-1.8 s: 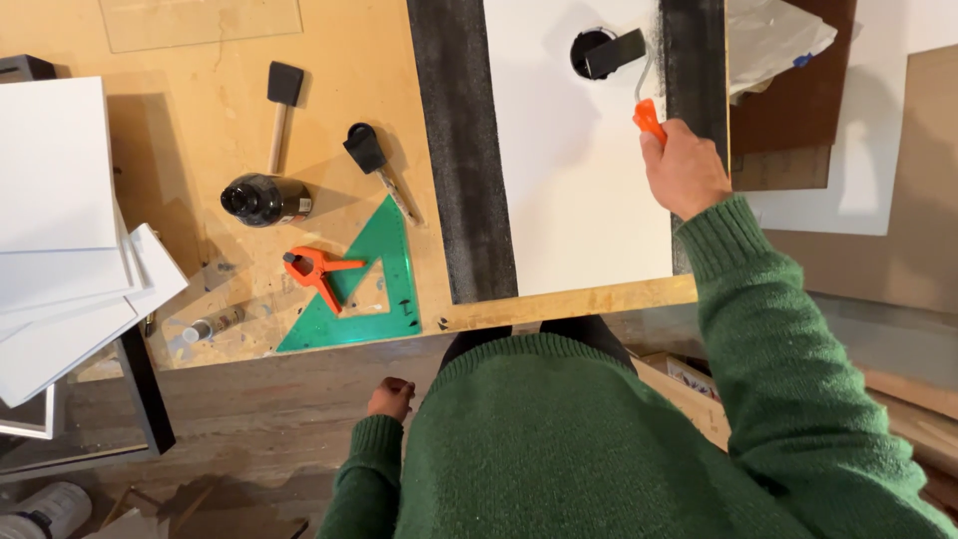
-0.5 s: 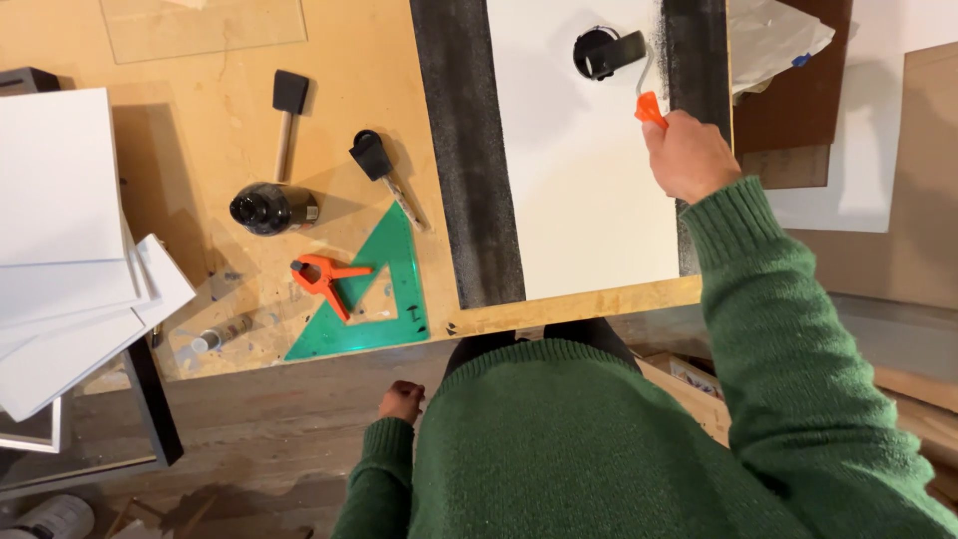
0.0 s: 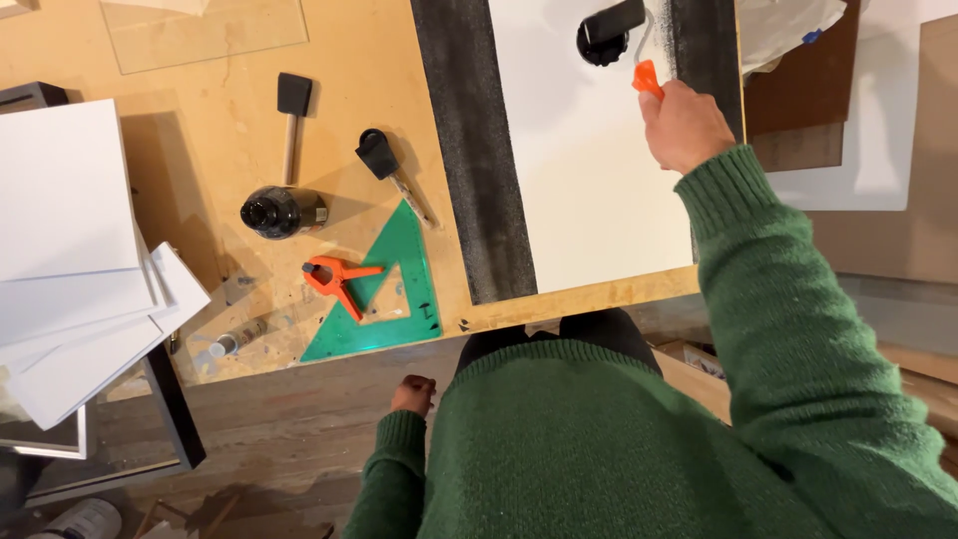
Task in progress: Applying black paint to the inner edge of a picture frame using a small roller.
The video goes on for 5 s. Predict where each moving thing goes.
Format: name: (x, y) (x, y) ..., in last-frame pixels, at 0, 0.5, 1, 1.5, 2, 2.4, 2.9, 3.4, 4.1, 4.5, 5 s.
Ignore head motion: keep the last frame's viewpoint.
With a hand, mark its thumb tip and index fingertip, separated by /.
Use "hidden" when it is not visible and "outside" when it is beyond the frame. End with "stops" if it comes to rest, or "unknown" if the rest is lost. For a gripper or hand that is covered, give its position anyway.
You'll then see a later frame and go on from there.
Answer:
small paint roller with orange handle: (644, 69) (649, 93) (651, 322) (594, 326) (640, 319) (707, 318) (604, 315) (712, 305) (694, 299) (607, 311) (665, 306)
left hand: (432, 381)/(428, 383) (455, 386)/(452, 389) (513, 424)/(509, 427) (536, 447)/(535, 451) (536, 445)/(533, 449) (537, 444)/(535, 447) (521, 447)/(520, 451) (533, 435)/(530, 437) (532, 445)/(525, 452) (524, 460)/(518, 465) (529, 452)/(526, 459)
right hand: (649, 93)/(667, 115) (665, 118)/(672, 129) (677, 328)/(670, 311) (622, 337)/(601, 327) (670, 334)/(648, 323) (741, 333)/(717, 322) (637, 328)/(618, 314) (741, 319)/(722, 306) (724, 314)/(705, 301) (642, 323)/(622, 309) (699, 321)/(676, 307)

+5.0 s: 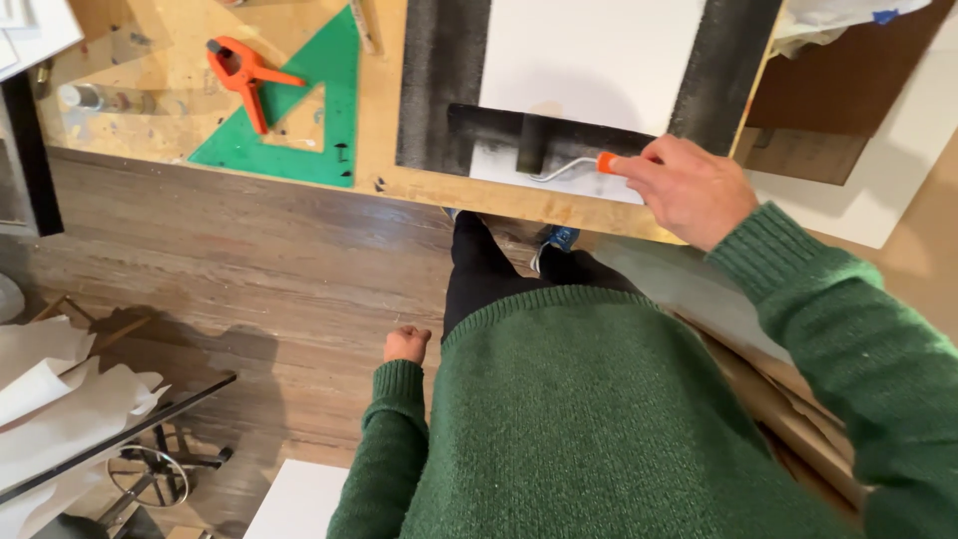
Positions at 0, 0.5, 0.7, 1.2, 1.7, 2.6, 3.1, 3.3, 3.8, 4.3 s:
small paint roller with orange handle: (603, 162) (718, 190) (714, 191) (597, 164) (542, 154) (716, 183) (554, 157) (503, 155) (509, 160) (665, 201)
left hand: (426, 331)/(421, 339) (446, 326)/(440, 333) (442, 326)/(438, 332) (421, 334)/(414, 343) (411, 335)/(404, 346) (437, 340)/(429, 350) (407, 346)/(400, 355) (399, 342)/(393, 353) (411, 340)/(404, 351) (431, 335)/(423, 345)
right hand: (636, 189)/(615, 166) (750, 220)/(727, 197) (752, 224)/(727, 199) (624, 191)/(608, 169) (571, 181)/(554, 160) (751, 212)/(732, 193) (590, 177)/(569, 161) (537, 178)/(522, 154) (537, 161)/(543, 178) (690, 206)/(687, 206)

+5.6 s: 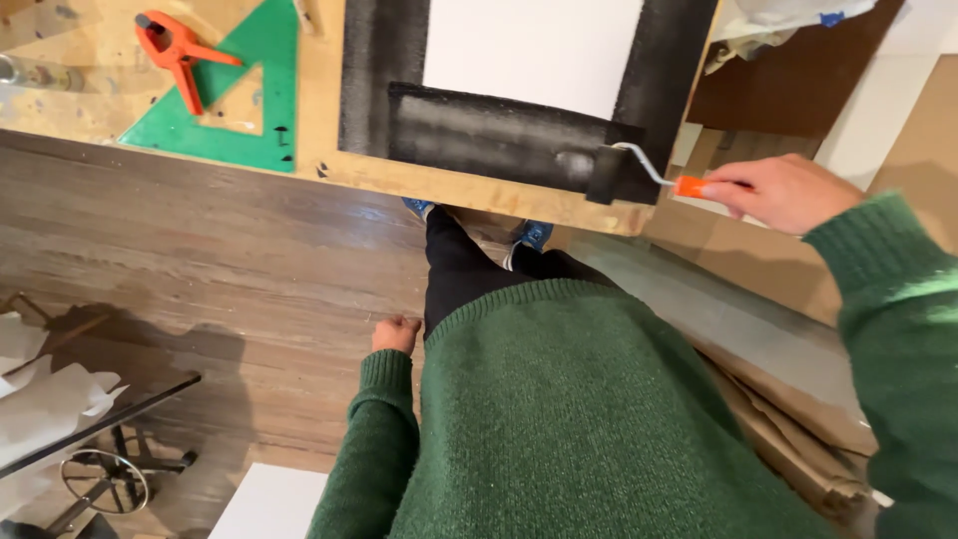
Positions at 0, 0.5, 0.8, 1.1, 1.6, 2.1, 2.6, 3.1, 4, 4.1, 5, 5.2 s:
small paint roller with orange handle: (683, 186) (625, 162) (625, 159) (735, 196) (720, 216) (615, 180) (695, 205) (588, 179) (707, 205) (718, 202) (533, 135) (478, 126)
left hand: (417, 322)/(408, 329) (415, 329)/(407, 337) (417, 325)/(407, 334) (420, 322)/(410, 330) (421, 313)/(411, 319) (414, 322)/(404, 329) (416, 319)/(405, 327) (413, 320)/(403, 326) (419, 315)/(409, 321) (420, 314)/(410, 320) (363, 320)/(356, 331) (348, 317)/(341, 328)
right hand: (712, 192)/(710, 195) (653, 163)/(651, 169) (655, 159)/(655, 166) (769, 200)/(764, 203) (764, 246)/(744, 222) (662, 206)/(633, 185) (736, 238)/(713, 212) (629, 207)/(603, 187) (744, 236)/(725, 211) (754, 234)/(736, 211) (571, 163)/(549, 141) (518, 153)/(494, 131)

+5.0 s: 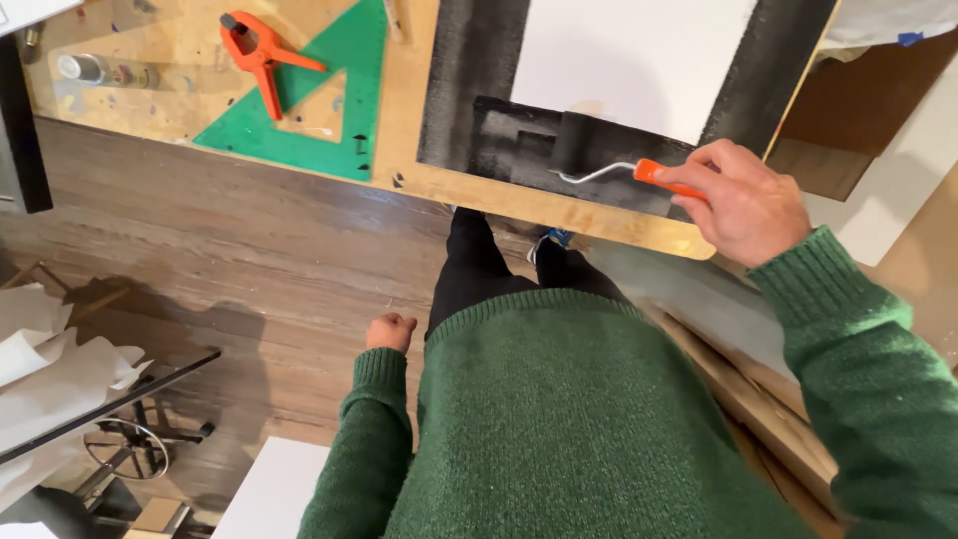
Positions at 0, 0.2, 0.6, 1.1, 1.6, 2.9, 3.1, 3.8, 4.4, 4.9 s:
small paint roller with orange handle: (641, 169) (587, 157) (520, 146) (627, 171) (732, 195) (785, 214) (806, 219) (823, 227) (782, 278) (755, 183)
left hand: (413, 321)/(405, 331) (398, 317)/(390, 327) (376, 309)/(367, 319) (400, 303)/(389, 312) (439, 306)/(426, 312) (446, 317)/(434, 324) (451, 318)/(439, 326) (453, 315)/(440, 322) (431, 291)/(418, 293) (377, 249)/(364, 249)
right hand: (678, 201)/(659, 178) (626, 188)/(604, 164) (557, 178)/(540, 152) (663, 206)/(648, 179) (767, 228)/(756, 203) (823, 244)/(808, 224) (842, 252)/(827, 229) (859, 263)/(848, 239) (791, 319)/(786, 300) (750, 217)/(759, 206)

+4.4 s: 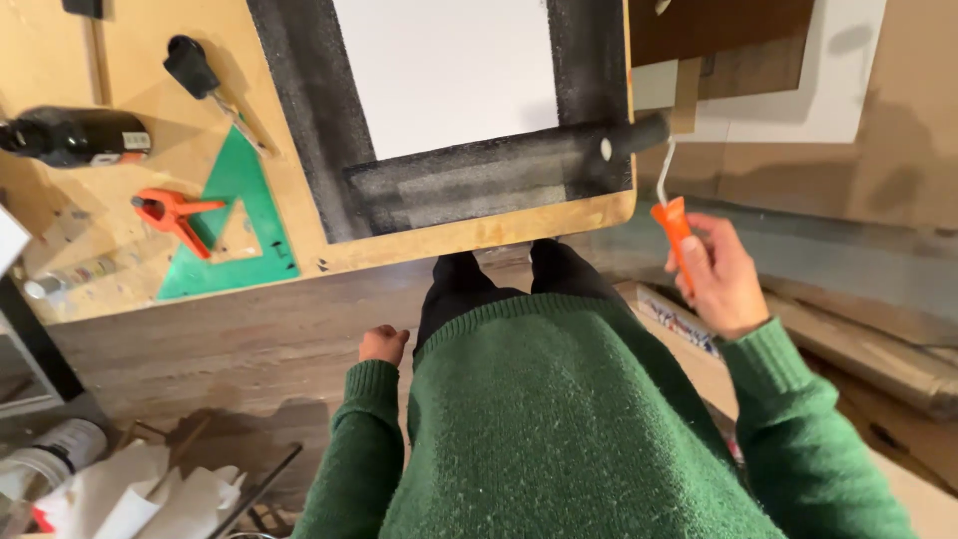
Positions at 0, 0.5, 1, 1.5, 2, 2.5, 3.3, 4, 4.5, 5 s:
small paint roller with orange handle: (666, 208) (589, 137) (590, 228) outside outside (620, 188) (660, 220) (539, 213) (319, 244) (454, 228)
left hand: (406, 334)/(398, 339) (344, 317)/(336, 321) (316, 306)/(308, 309) (328, 304)/(321, 309) (347, 322)/(339, 330) (335, 333)/(328, 338) (386, 357)/(379, 360) (404, 383)/(399, 391) (342, 388)/(340, 398) (370, 375)/(367, 383)
right hand: (687, 243)/(683, 226) (596, 170)/(605, 155) (594, 256)/(604, 239) (599, 27)/(609, 18) outside (627, 215)/(636, 201) (694, 245)/(695, 216) (576, 228)/(561, 204) (354, 258)/(345, 235) (488, 246)/(475, 221)

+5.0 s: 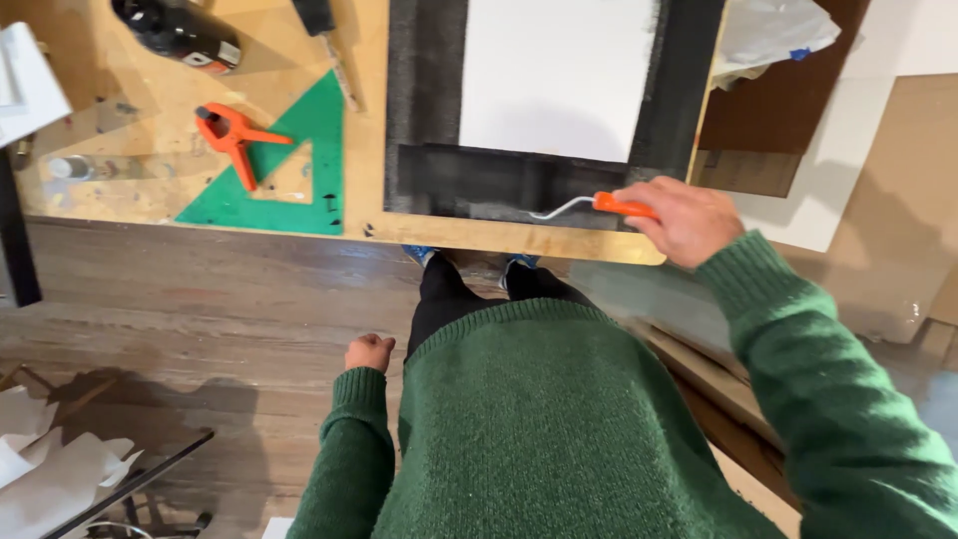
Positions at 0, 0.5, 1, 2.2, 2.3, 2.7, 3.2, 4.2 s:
small paint roller with orange handle: (599, 201) (749, 253) (633, 230) (640, 242) (670, 248) (761, 265) (641, 240) (349, 163)
left hand: (392, 341)/(383, 349) (429, 334)/(419, 337) (392, 345)/(384, 350) (395, 336)/(387, 344) (402, 335)/(393, 342) (412, 332)/(401, 336) (393, 333)/(384, 340) (279, 336)/(274, 345)
right hand: (629, 226)/(622, 199) (780, 277)/(778, 252) (666, 254)/(655, 228) (664, 269)/(661, 245) (694, 276)/(692, 251) (788, 296)/(788, 265) (668, 249)/(665, 254) (362, 185)/(383, 201)

